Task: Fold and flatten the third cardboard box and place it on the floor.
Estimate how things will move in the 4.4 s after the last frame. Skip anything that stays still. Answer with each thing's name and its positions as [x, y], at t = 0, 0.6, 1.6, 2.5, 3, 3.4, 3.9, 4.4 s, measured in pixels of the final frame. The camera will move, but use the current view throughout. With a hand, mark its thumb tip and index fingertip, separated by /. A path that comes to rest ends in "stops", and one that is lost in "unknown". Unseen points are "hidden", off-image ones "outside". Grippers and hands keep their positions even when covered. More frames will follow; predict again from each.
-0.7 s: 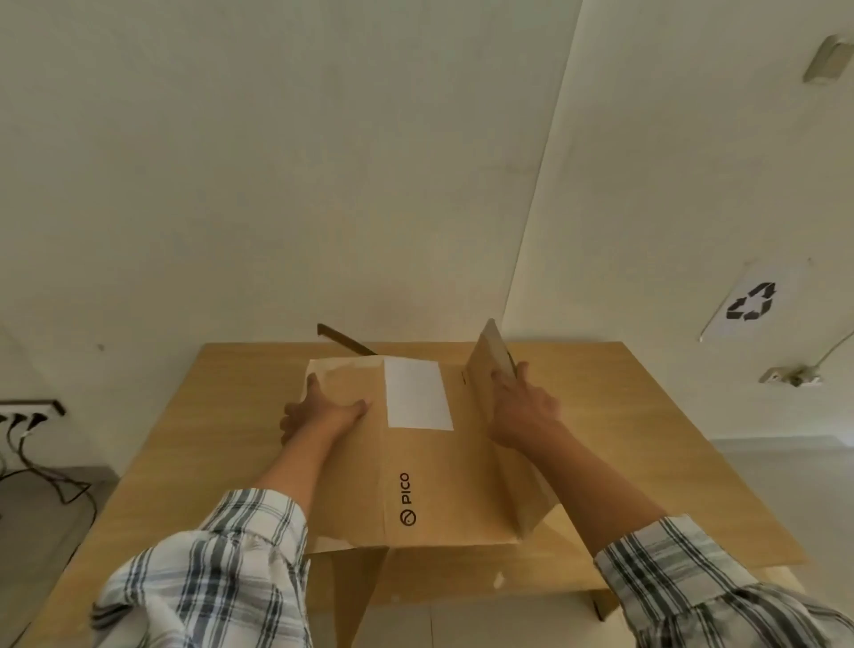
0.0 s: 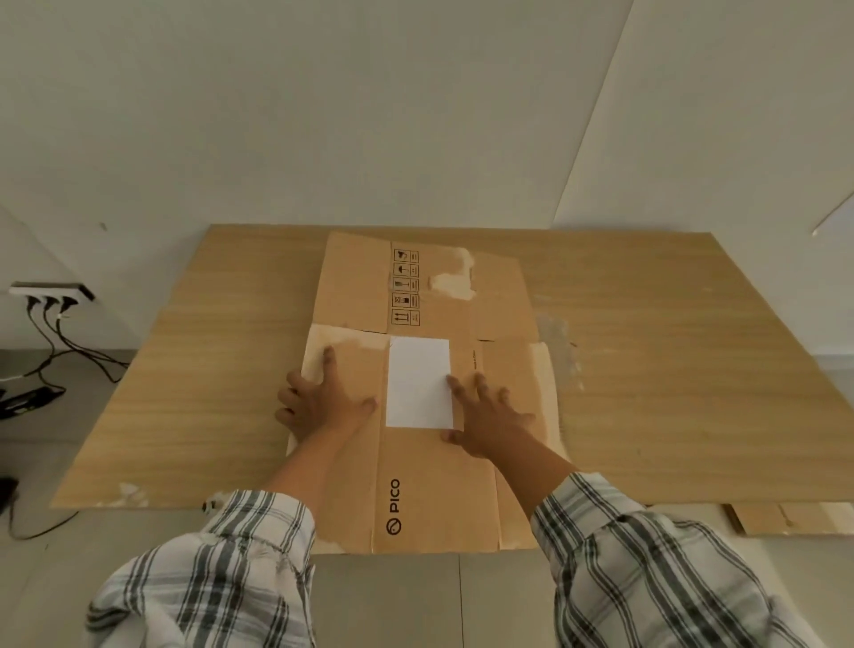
brown PICO cardboard box: [424, 379] [424, 387] [422, 388] [580, 341] outside outside outside outside
left hand: [379, 398]/[328, 351] [413, 422]/[408, 348] [403, 445]/[374, 413] [475, 352]/[440, 367] outside/[817, 317] outside outside outside
right hand: [442, 436]/[452, 375] [447, 445]/[454, 348] [471, 432]/[491, 409] [722, 352]/[750, 330] outside outside outside outside

